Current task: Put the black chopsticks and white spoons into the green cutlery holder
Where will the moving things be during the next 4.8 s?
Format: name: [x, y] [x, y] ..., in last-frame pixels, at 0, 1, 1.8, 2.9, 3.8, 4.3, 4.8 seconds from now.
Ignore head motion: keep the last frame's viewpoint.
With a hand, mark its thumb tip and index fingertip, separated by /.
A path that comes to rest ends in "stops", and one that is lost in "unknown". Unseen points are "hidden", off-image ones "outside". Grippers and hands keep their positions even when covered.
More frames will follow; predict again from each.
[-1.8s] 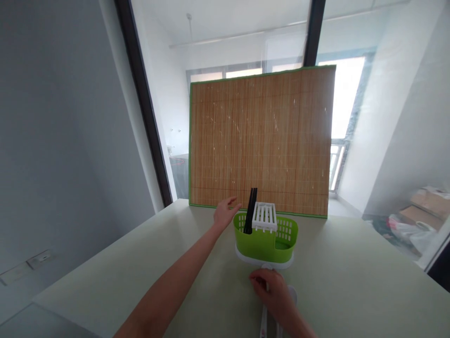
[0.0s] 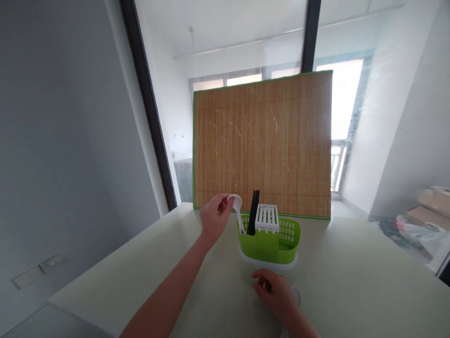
white spoon: [238, 212] [246, 221] [246, 220] [246, 220] hidden hidden hidden
white spoon: [277, 284] [277, 284] [279, 294] [257, 278] [246, 217] stops
left hand: [232, 200]/[231, 200] [244, 213]/[242, 216] [275, 275]/[269, 274] [253, 266]/[256, 263] [244, 207]/[240, 208] [242, 213]/[240, 210] [290, 297]/[284, 278]
right hand: [257, 285]/[251, 279] [258, 288]/[251, 285] [282, 255]/[279, 251] [254, 287]/[255, 294] [258, 281]/[253, 276] [260, 279]/[254, 277] [292, 252]/[289, 250]

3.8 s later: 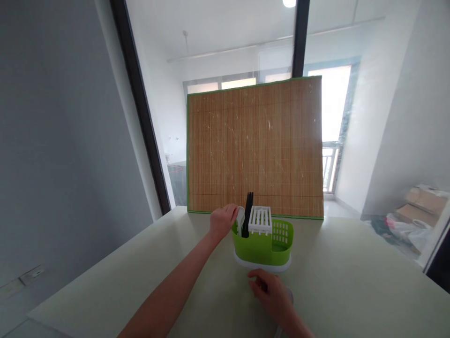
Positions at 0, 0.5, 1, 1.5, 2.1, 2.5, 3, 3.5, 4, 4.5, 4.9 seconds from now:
green cutlery holder: [262, 245] [262, 245] [262, 245] [262, 245] [262, 245] [262, 245] [262, 245] [262, 245] [262, 245] [259, 242] [279, 241]
white spoon: [288, 300] [288, 300] [288, 300] [274, 302] [250, 286] [232, 227] [240, 222] [239, 222] hidden hidden hidden
left hand: [238, 209]/[235, 211] [237, 216]/[235, 213] [285, 299]/[279, 280] [280, 279]/[278, 282] [249, 270]/[251, 266] [225, 215]/[225, 211] [238, 213]/[237, 213] [234, 221]/[230, 218] [244, 275]/[240, 283] stops
right hand: [253, 284]/[248, 280] [255, 283]/[249, 281] [286, 254]/[283, 252] [289, 253]/[285, 252] [245, 299]/[250, 304] [249, 296]/[246, 294] [250, 296]/[245, 294] [253, 288]/[249, 285] [275, 263]/[272, 248] [273, 256]/[274, 253] [296, 253]/[299, 251]

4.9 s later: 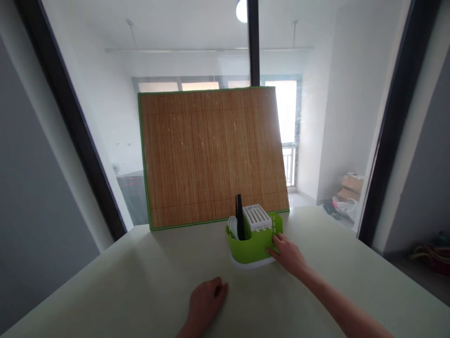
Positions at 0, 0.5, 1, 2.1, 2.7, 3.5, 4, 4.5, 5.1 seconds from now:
green cutlery holder: [254, 241] [297, 221] [309, 215] [310, 215] [310, 215] [313, 215] [310, 218] [279, 244] [241, 257]
left hand: [224, 284]/[219, 296] [224, 282]/[218, 295] [224, 283]/[217, 295] [225, 286]/[220, 297] [225, 286]/[218, 298] [301, 216]/[299, 204] [301, 220]/[300, 214] [260, 241]/[257, 239] [219, 263]/[217, 262]
right hand: [270, 248]/[272, 246] [311, 228]/[312, 225] [326, 222]/[326, 214] [231, 321]/[241, 314] [232, 323]/[238, 313] unknown

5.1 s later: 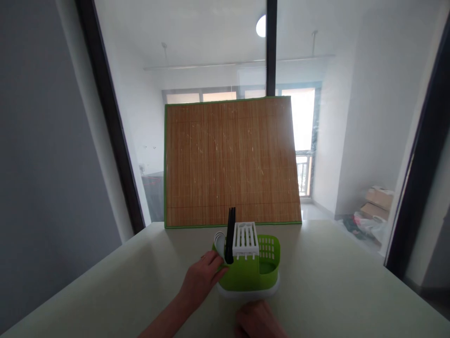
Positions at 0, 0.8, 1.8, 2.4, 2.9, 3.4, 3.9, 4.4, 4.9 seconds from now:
bunch of white spoons: [220, 244] [220, 242] [217, 245] [221, 309] [176, 278] [102, 317] [83, 326] outside outside
left hand: [224, 268]/[222, 267] [224, 239]/[220, 234] [212, 221]/[206, 221] [231, 301]/[224, 282] [177, 288]/[175, 287] [98, 327]/[100, 327] [93, 322]/[85, 331] [135, 281]/[123, 275] [237, 214]/[234, 221]
right hand: [239, 333]/[241, 329] [240, 327]/[244, 326] [241, 312]/[240, 302] unknown

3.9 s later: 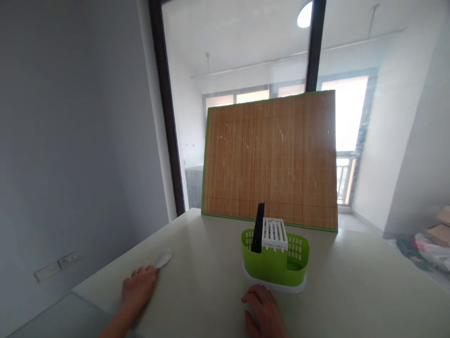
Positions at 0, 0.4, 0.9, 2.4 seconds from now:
bunch of black chopsticks: [258, 228] [258, 228] [258, 226] [105, 284]
bunch of white spoons: [155, 268] [144, 278] stops
left hand: [158, 268]/[152, 273] [185, 246]/[177, 240] [267, 208]/[264, 214] [145, 245]/[137, 260]
right hand: [253, 315]/[243, 304] [254, 314]/[243, 304] [253, 316]/[242, 307] [250, 316]/[244, 318]

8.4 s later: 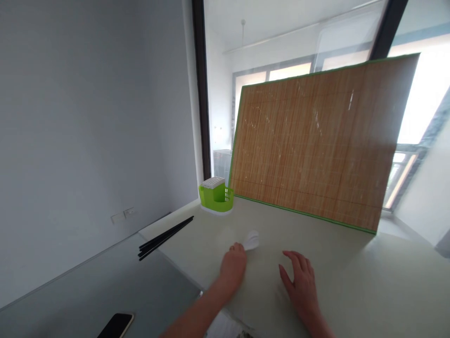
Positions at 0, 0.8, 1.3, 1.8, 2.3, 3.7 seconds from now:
bunch of black chopsticks: [165, 236] [165, 236] [166, 236] [188, 241] [272, 273] [276, 287]
bunch of white spoons: [245, 249] [306, 291] [302, 306] stops
left hand: [236, 256]/[240, 252] [315, 311]/[299, 278] [178, 233]/[172, 226] [191, 238]/[192, 238] [271, 279]/[272, 271] unknown
right hand: [283, 267]/[284, 254] [304, 273]/[301, 266] [301, 271]/[300, 260] [304, 272]/[300, 262] [299, 273]/[290, 263] [283, 289]/[272, 283]

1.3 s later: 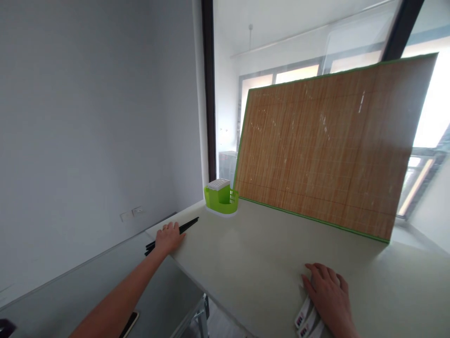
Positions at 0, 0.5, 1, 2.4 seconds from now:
bunch of black chopsticks: [172, 235] [192, 241] [277, 277] [281, 292]
left hand: [183, 232]/[177, 225] [195, 238]/[196, 238] [275, 283]/[277, 275] unknown
right hand: [307, 277]/[306, 266] [310, 278]/[306, 267] [304, 279]/[295, 268] [288, 294]/[277, 288]

